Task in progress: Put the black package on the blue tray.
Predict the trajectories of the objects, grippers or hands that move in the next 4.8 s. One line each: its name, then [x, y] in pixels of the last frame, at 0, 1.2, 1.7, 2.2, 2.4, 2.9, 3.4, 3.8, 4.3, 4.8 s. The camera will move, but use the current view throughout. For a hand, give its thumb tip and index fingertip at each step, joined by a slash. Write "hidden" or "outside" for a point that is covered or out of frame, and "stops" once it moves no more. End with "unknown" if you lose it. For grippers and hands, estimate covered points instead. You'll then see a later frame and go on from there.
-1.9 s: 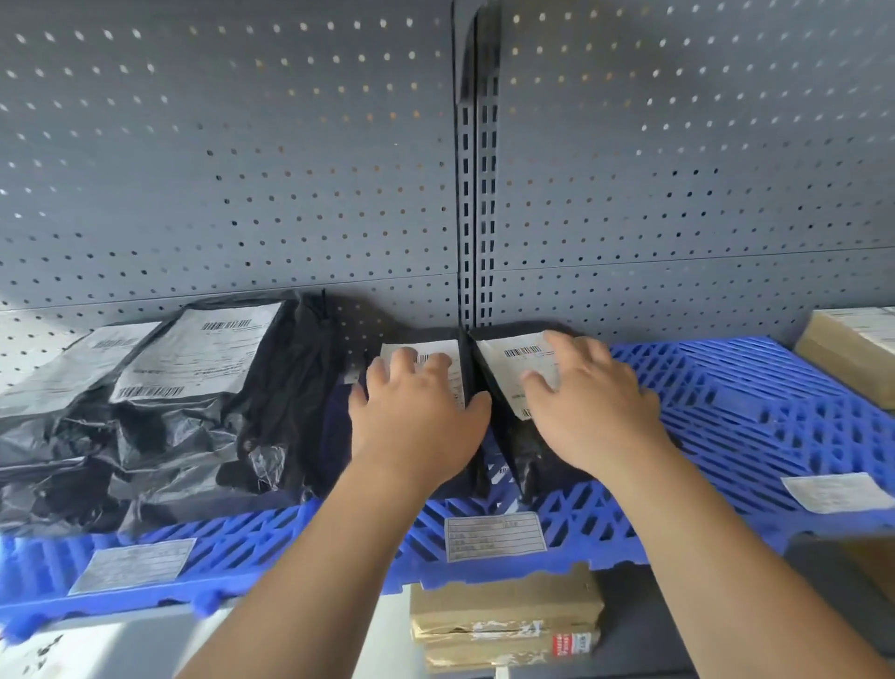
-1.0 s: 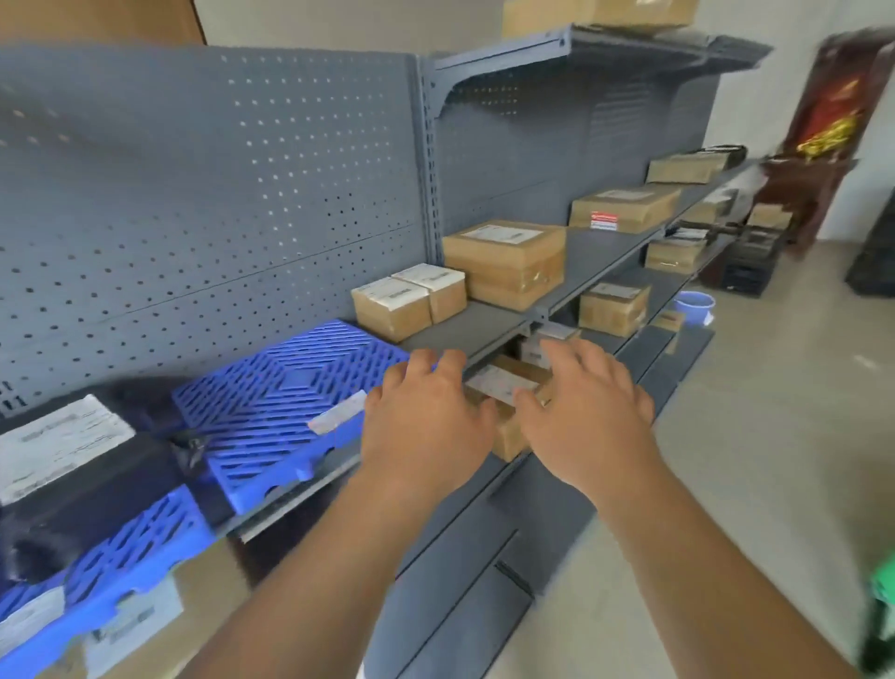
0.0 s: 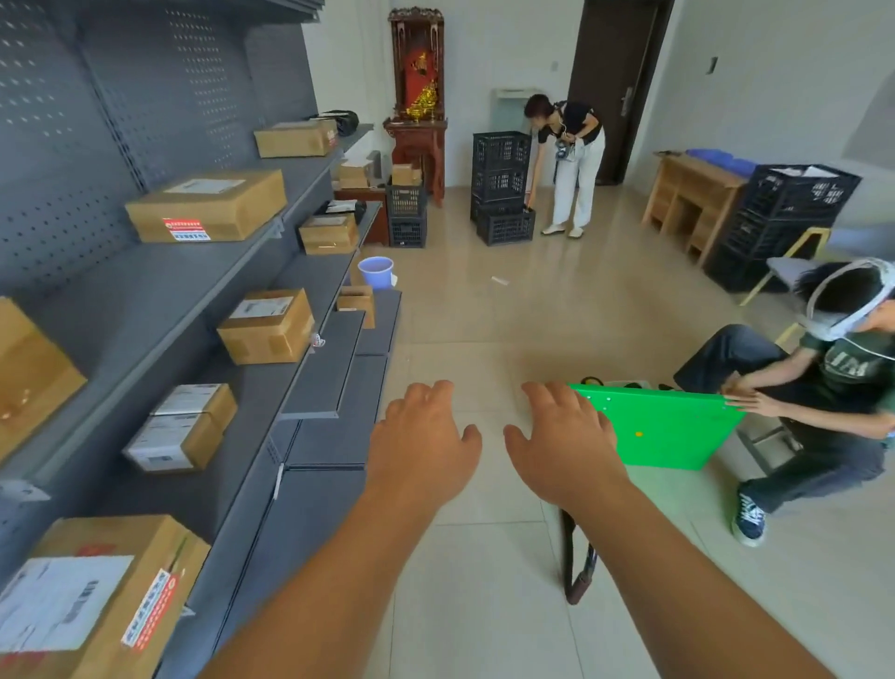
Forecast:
left hand: [470, 418]/[449, 388] [447, 237]/[435, 229] [424, 198]/[417, 194] [438, 181]/[431, 179] [436, 174]/[428, 171] [412, 170]/[405, 169] [397, 169]/[392, 170] [384, 174]/[376, 177] [370, 184]/[363, 187] [361, 189]/[352, 193]
right hand: [507, 421]/[525, 381] [455, 238]/[461, 225] [438, 198]/[444, 190] [448, 181]/[453, 176] [443, 175]/[447, 170] [422, 167]/[425, 165] [405, 165]/[406, 164] [391, 166]/[390, 167] [372, 176]/[367, 177] [362, 187]/[356, 188]

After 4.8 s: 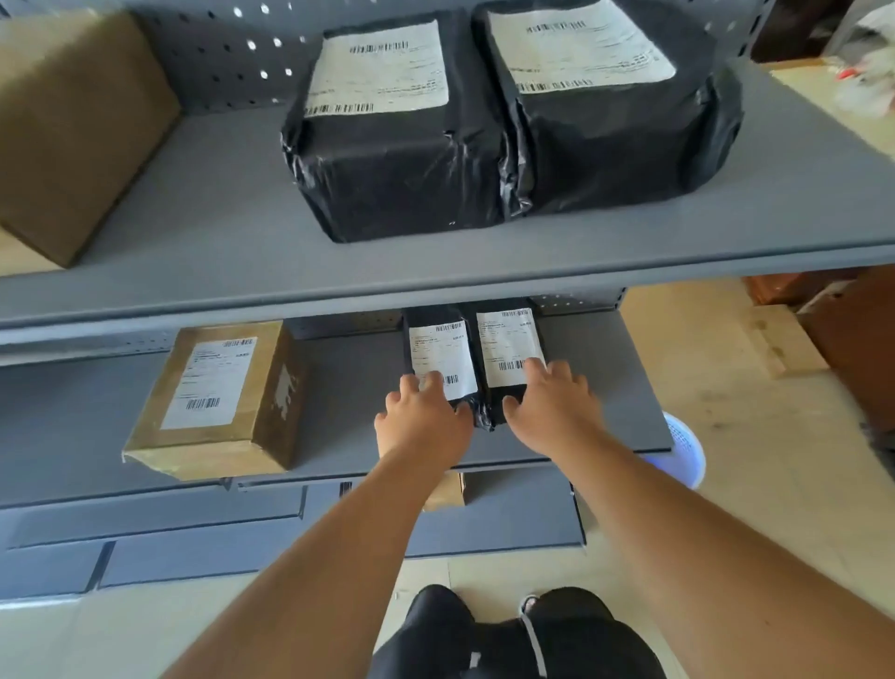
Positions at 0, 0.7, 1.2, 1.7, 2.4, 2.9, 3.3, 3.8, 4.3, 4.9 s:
small black package with white label: [442, 364] [444, 363] [436, 375] [409, 410] [270, 568] outside outside hidden hidden hidden
small black package with white label: [512, 357] [511, 357] [520, 365] [521, 381] [410, 444] outside outside outside outside outside
left hand: [463, 400]/[436, 377] [477, 366]/[443, 341] [470, 394]/[434, 347] [449, 414]/[412, 367] [337, 553]/[228, 511] outside unknown
right hand: [508, 395]/[530, 369] [485, 376]/[510, 339] [497, 393]/[520, 349] [489, 405]/[506, 350] [367, 516]/[369, 418] outside outside outside unknown

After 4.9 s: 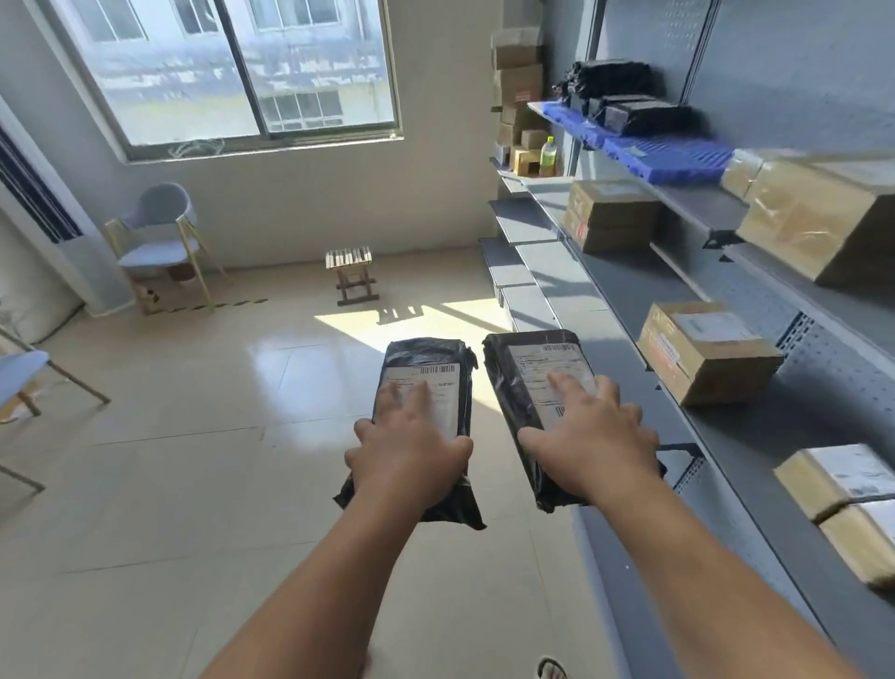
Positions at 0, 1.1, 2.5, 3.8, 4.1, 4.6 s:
small black package with white label: [421, 427] [423, 197] [514, 80] [608, 65] [606, 71] [596, 69]
small black package with white label: [557, 413] [486, 187] [562, 86] [651, 93] [646, 100] [645, 101]
left hand: [460, 434]/[420, 380] [441, 191]/[422, 171] [523, 89]/[527, 71] [622, 77]/[638, 64] [627, 75]/[640, 69] [628, 62]/[643, 57]
right hand: [527, 420]/[556, 364] [469, 185]/[484, 164] [544, 82]/[564, 68] [628, 81]/[654, 74] [627, 78]/[657, 73] [634, 63]/[656, 63]

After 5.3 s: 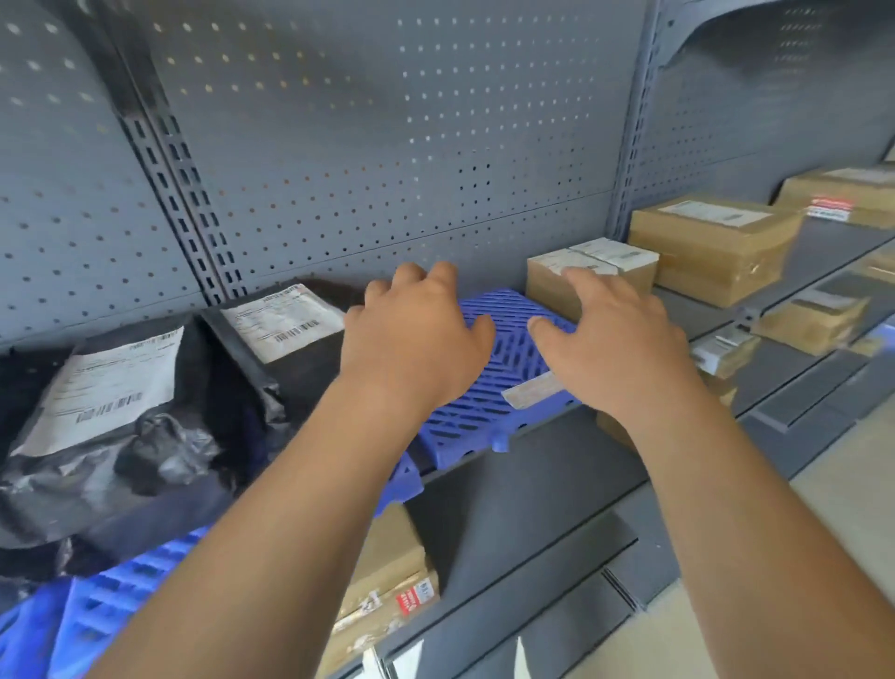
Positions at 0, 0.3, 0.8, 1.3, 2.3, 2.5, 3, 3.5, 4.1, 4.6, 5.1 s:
left hand: [488, 312]/[450, 268] [712, 353]/[669, 320] outside outside outside outside outside outside outside outside outside
right hand: [537, 310]/[566, 262] [777, 343]/[803, 294] outside outside outside outside outside outside outside outside outside

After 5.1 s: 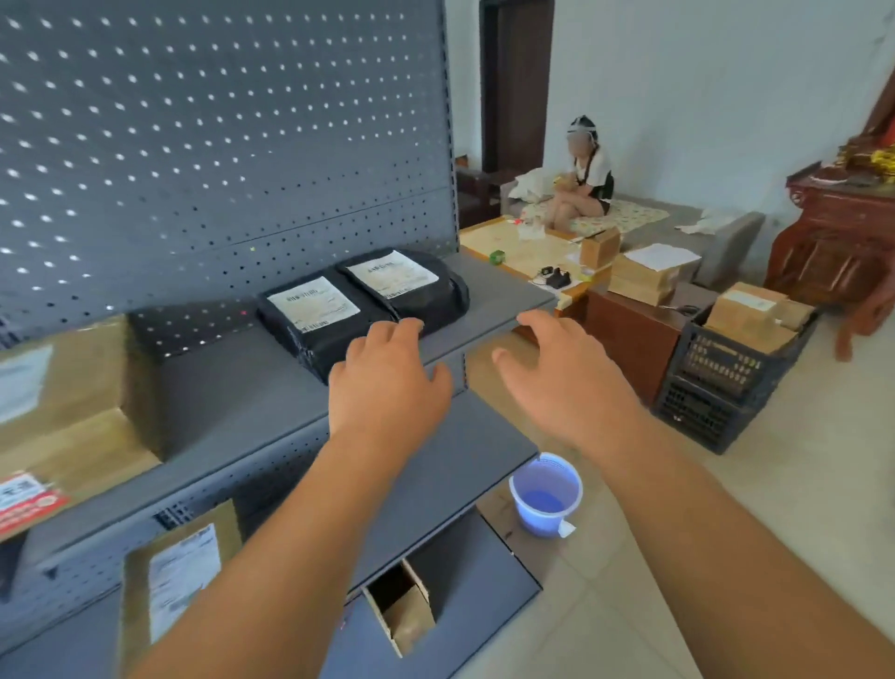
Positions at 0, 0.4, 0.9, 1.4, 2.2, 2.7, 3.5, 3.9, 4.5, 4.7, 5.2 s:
thick black package with white label: [322, 322] [322, 322] [322, 322] [336, 320] [321, 330] [193, 339] hidden hidden hidden hidden hidden
thick black package with white label: [403, 288] [403, 288] [403, 288] [414, 282] [418, 284] [334, 262] outside hidden hidden hidden hidden
left hand: [438, 362]/[414, 320] [346, 312]/[318, 288] [339, 296]/[308, 285] [370, 288]/[323, 295] [363, 306]/[308, 286] [259, 300]/[157, 268] unknown
right hand: [499, 344]/[519, 310] [392, 284]/[409, 258] [363, 277]/[376, 258] [379, 287]/[388, 268] [391, 296]/[387, 267] [300, 286]/[279, 232] unknown

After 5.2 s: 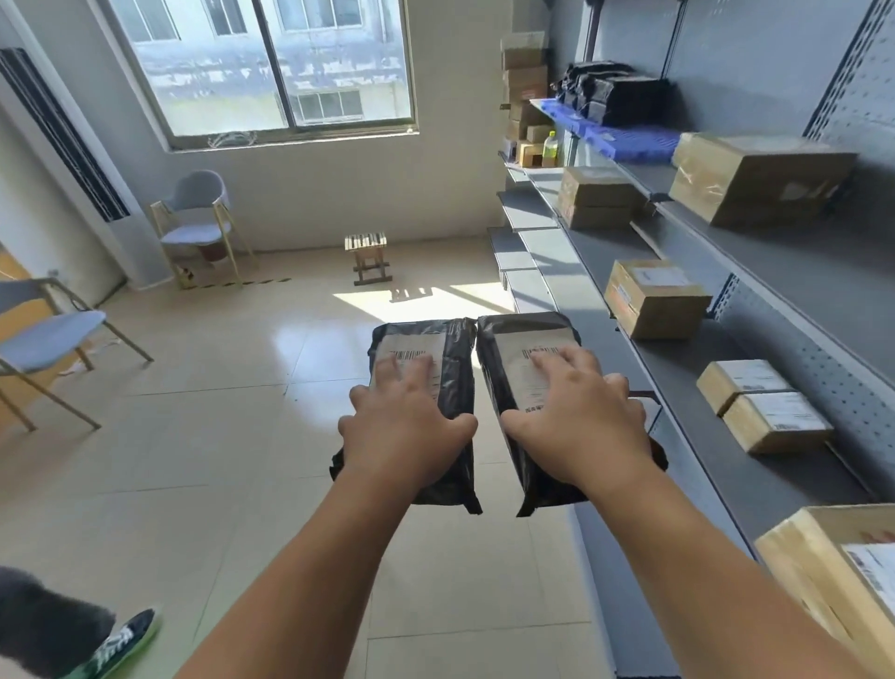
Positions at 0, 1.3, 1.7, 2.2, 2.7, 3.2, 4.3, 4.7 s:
thick black package with white label: [417, 410] [425, 177] [437, 152] [451, 120] [478, 92] [526, 69] [605, 61] [605, 70]
thick black package with white label: [551, 406] [483, 169] [486, 145] [494, 117] [512, 90] [550, 68] [616, 57] [612, 64]
left hand: [465, 413]/[424, 355] [444, 175]/[429, 158] [454, 151]/[441, 138] [466, 118]/[456, 106] [487, 92]/[486, 80] [532, 68]/[537, 53] [606, 57]/[624, 44] [613, 54]/[628, 48]
right hand: [508, 404]/[535, 344] [467, 168]/[480, 151] [472, 143]/[484, 129] [482, 114]/[492, 102] [502, 88]/[516, 76] [542, 67]/[558, 53] [608, 51]/[632, 45] [610, 45]/[628, 49]

